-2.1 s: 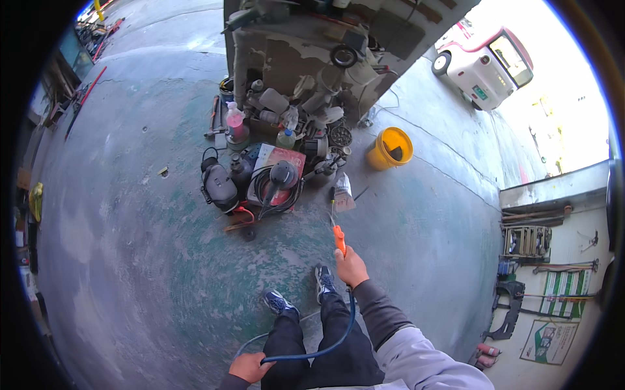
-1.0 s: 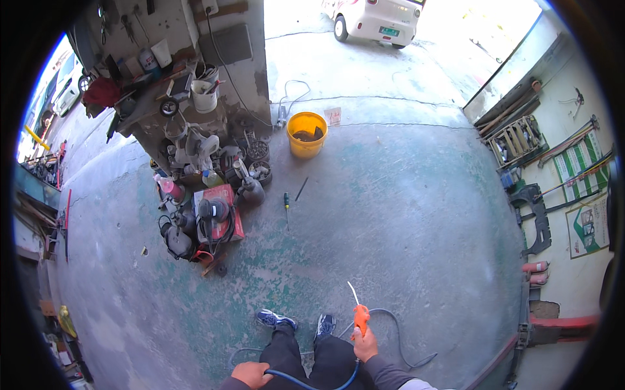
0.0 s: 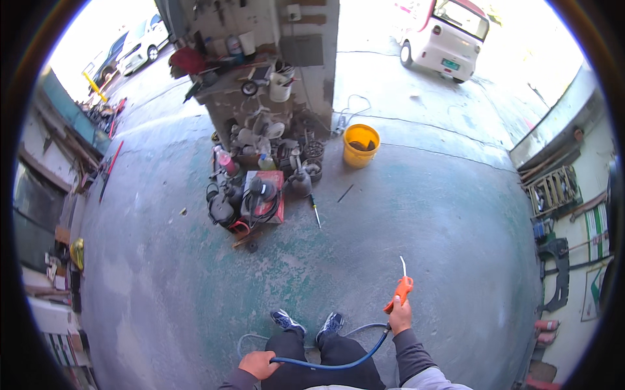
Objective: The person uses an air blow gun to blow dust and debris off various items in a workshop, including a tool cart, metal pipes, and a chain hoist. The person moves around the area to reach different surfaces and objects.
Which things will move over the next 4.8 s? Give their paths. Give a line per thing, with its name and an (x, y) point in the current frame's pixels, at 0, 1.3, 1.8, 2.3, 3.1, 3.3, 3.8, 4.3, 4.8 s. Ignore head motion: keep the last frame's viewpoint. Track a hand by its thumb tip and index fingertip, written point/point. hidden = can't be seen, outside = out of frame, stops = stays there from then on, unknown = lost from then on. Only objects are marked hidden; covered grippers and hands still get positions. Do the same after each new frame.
orange air blow gun: (402, 290) (192, 274) (171, 252) (243, 246) (410, 230) (449, 227) (462, 287) (447, 306) (507, 280)
blue air hose: (337, 368) (183, 354) (178, 348) (223, 359) (341, 329) (378, 304) (418, 281) (438, 296) (493, 294)
left hand: (283, 364)/(271, 364) (168, 375)/(168, 381) (163, 361)/(163, 368) (186, 338)/(181, 341) (279, 294)/(268, 295) (315, 266)/(304, 266) (394, 225)/(384, 222) (437, 254)/(428, 249) (490, 249)/(483, 242)
right hand: (396, 297)/(393, 299) (188, 282)/(192, 286) (168, 266)/(177, 265) (235, 263)/(241, 263) (407, 239)/(401, 245) (445, 234)/(438, 237) (459, 284)/(454, 285) (449, 304)/(445, 302) (508, 283)/(503, 281)

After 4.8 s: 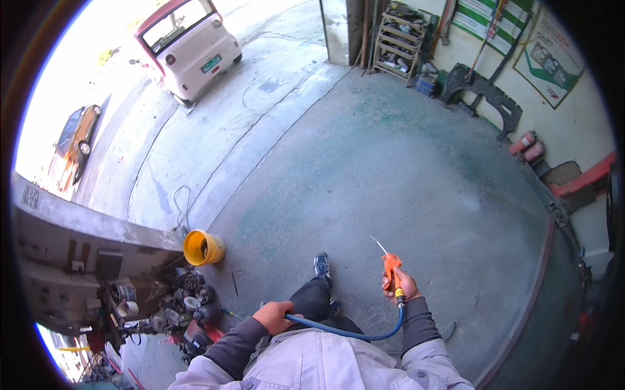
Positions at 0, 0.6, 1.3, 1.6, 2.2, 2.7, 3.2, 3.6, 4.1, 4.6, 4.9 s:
orange air blow gun: (392, 266) (493, 198) (470, 87) (454, 75) (422, 64) (378, 31) (381, 27) (380, 27) (380, 29) (380, 38) (379, 46)
blue air hose: (356, 335) (459, 217) (466, 105) (440, 78) (407, 61) (387, 44) (385, 47) (386, 45) (384, 45) (384, 52) (387, 60)
left hand: (300, 319)/(289, 316) (439, 175)/(423, 171) (445, 83)/(432, 90) (419, 56)/(409, 64) (391, 42)/(383, 50) (392, 48)/(391, 53) (393, 60)/(395, 65) (388, 55)/(389, 58) (388, 56)/(389, 60) (386, 64)/(387, 68) (387, 73)/(388, 76)
right hand: (397, 268)/(386, 274) (493, 201)/(485, 200) (471, 88)/(468, 90) (453, 73)/(450, 76) (420, 63)/(419, 66) (378, 33)/(377, 35) (379, 29)/(379, 32) (379, 28)/(379, 32) (379, 30)/(379, 33) (378, 39)/(380, 42) (379, 48)/(380, 51)

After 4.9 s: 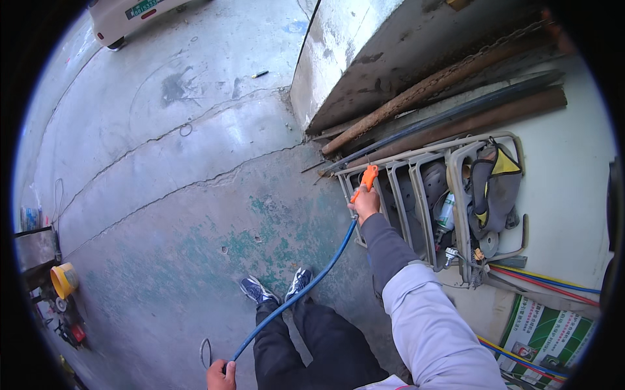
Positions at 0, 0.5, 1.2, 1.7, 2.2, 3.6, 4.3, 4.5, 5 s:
orange air blow gun: (368, 178) (353, 207) (393, 314) (380, 330) (423, 289) (350, 253) (224, 257) (200, 279) (153, 338)
blue air hose: (300, 294) (305, 324) (309, 361) (329, 378) (371, 357) (346, 306) (270, 305) (241, 302) (238, 341)
left hand: (232, 363)/(229, 368) (235, 360)/(229, 365) (237, 366)/(230, 366) (275, 371)/(266, 370) (313, 359)/(305, 360) (327, 296)/(323, 284) (257, 277)/(259, 280) (235, 321)/(230, 312) (194, 378)/(195, 379)
right hand: (363, 184)/(358, 188) (349, 220)/(346, 220) (391, 316)/(386, 314) (381, 331)/(375, 337) (422, 294)/(414, 299) (347, 264)/(346, 261) (459, 292)/(456, 286) (467, 275)/(458, 274) (455, 261)/(445, 262)

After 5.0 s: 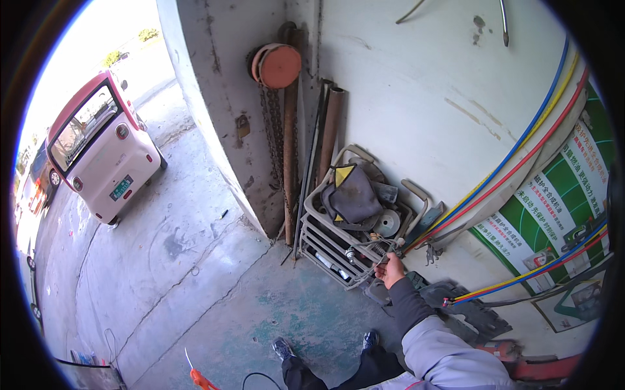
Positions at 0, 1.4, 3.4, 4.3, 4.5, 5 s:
orange air blow gun: (200, 379) (166, 329) (248, 350) (336, 381) (361, 376) (376, 388)
blue air hose: (260, 374) (217, 377) (256, 378) (247, 376) outside outside
beige multi-tier tool cart: (353, 219) (343, 289) (394, 381) (382, 382) stops
left hand: outside (172, 361)/(173, 366) (235, 382)/(231, 386) outside outside outside
right hand: (389, 253)/(378, 260) (347, 348)/(342, 355) outside (325, 378)/(321, 380) (351, 374)/(344, 378) (372, 389)/outside

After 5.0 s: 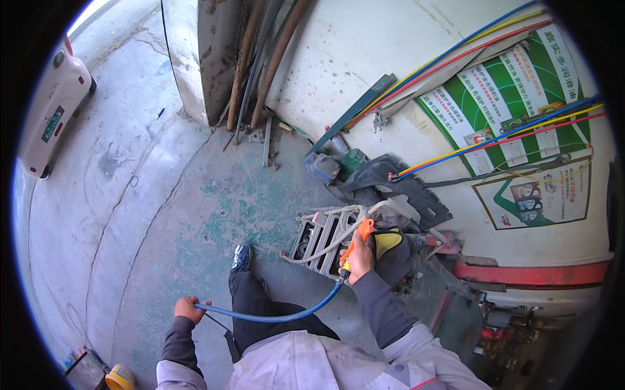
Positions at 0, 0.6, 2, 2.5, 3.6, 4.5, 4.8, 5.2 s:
orange air blow gun: (362, 232) (351, 228) (332, 247) (311, 235) (311, 239) (292, 278) (297, 303) (390, 305)
blue air hose: (278, 319) (278, 322) (261, 327) (257, 313) (268, 314) (250, 338) (259, 365) outside
left hand: (209, 305)/(196, 311) (211, 328)/(199, 338) (209, 344)/(198, 348) (217, 343)/(206, 344) (223, 331)/(218, 333) (205, 345)/(198, 346) (203, 358)/(196, 356) (251, 375)/(241, 368)
right hand: (359, 233)/(349, 243) (349, 225)/(342, 235) (327, 247)/(322, 255) (307, 237)/(304, 243) (303, 250)/(305, 253) (290, 280)/(289, 284) (301, 307)/(294, 306) (391, 318)/(380, 311)

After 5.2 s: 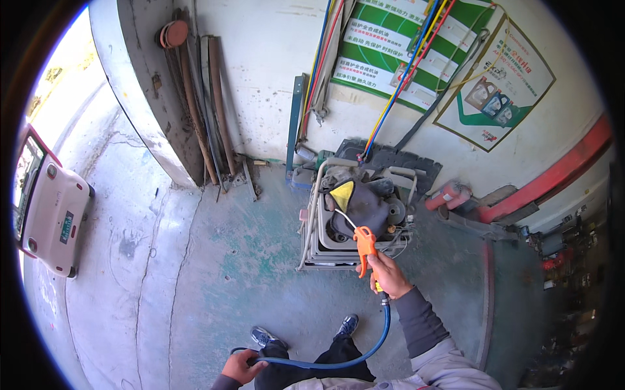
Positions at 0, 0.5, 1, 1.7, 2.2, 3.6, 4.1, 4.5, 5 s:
orange air blow gun: (365, 244) (462, 217) (447, 177) (404, 154) (384, 160) (392, 188) (392, 179) (397, 180) (441, 151)
blue air hose: (337, 366) (447, 324) (469, 254) (460, 204) (450, 201) (452, 215) (455, 214) (453, 220) (476, 203)
beige multi-tier tool cart: (356, 216) (356, 216) (356, 216) (356, 216) (356, 216) (370, 197) (375, 196) (379, 194) (391, 194)
left hand: (266, 365)/(257, 361) (375, 328)/(362, 324) (417, 266)/(404, 265) (450, 232)/(439, 238) (445, 228)/(427, 227) (406, 190)/(409, 201) (404, 191)/(405, 203) (401, 193)/(401, 206) (425, 205)/(424, 215)
right hand: (372, 255)/(362, 256) (468, 226)/(457, 227) (459, 182)/(447, 186) (412, 153)/(407, 163) (391, 158)/(388, 170) (400, 190)/(399, 193) (399, 181)/(398, 186) (404, 182)/(403, 187) (450, 152)/(440, 157)

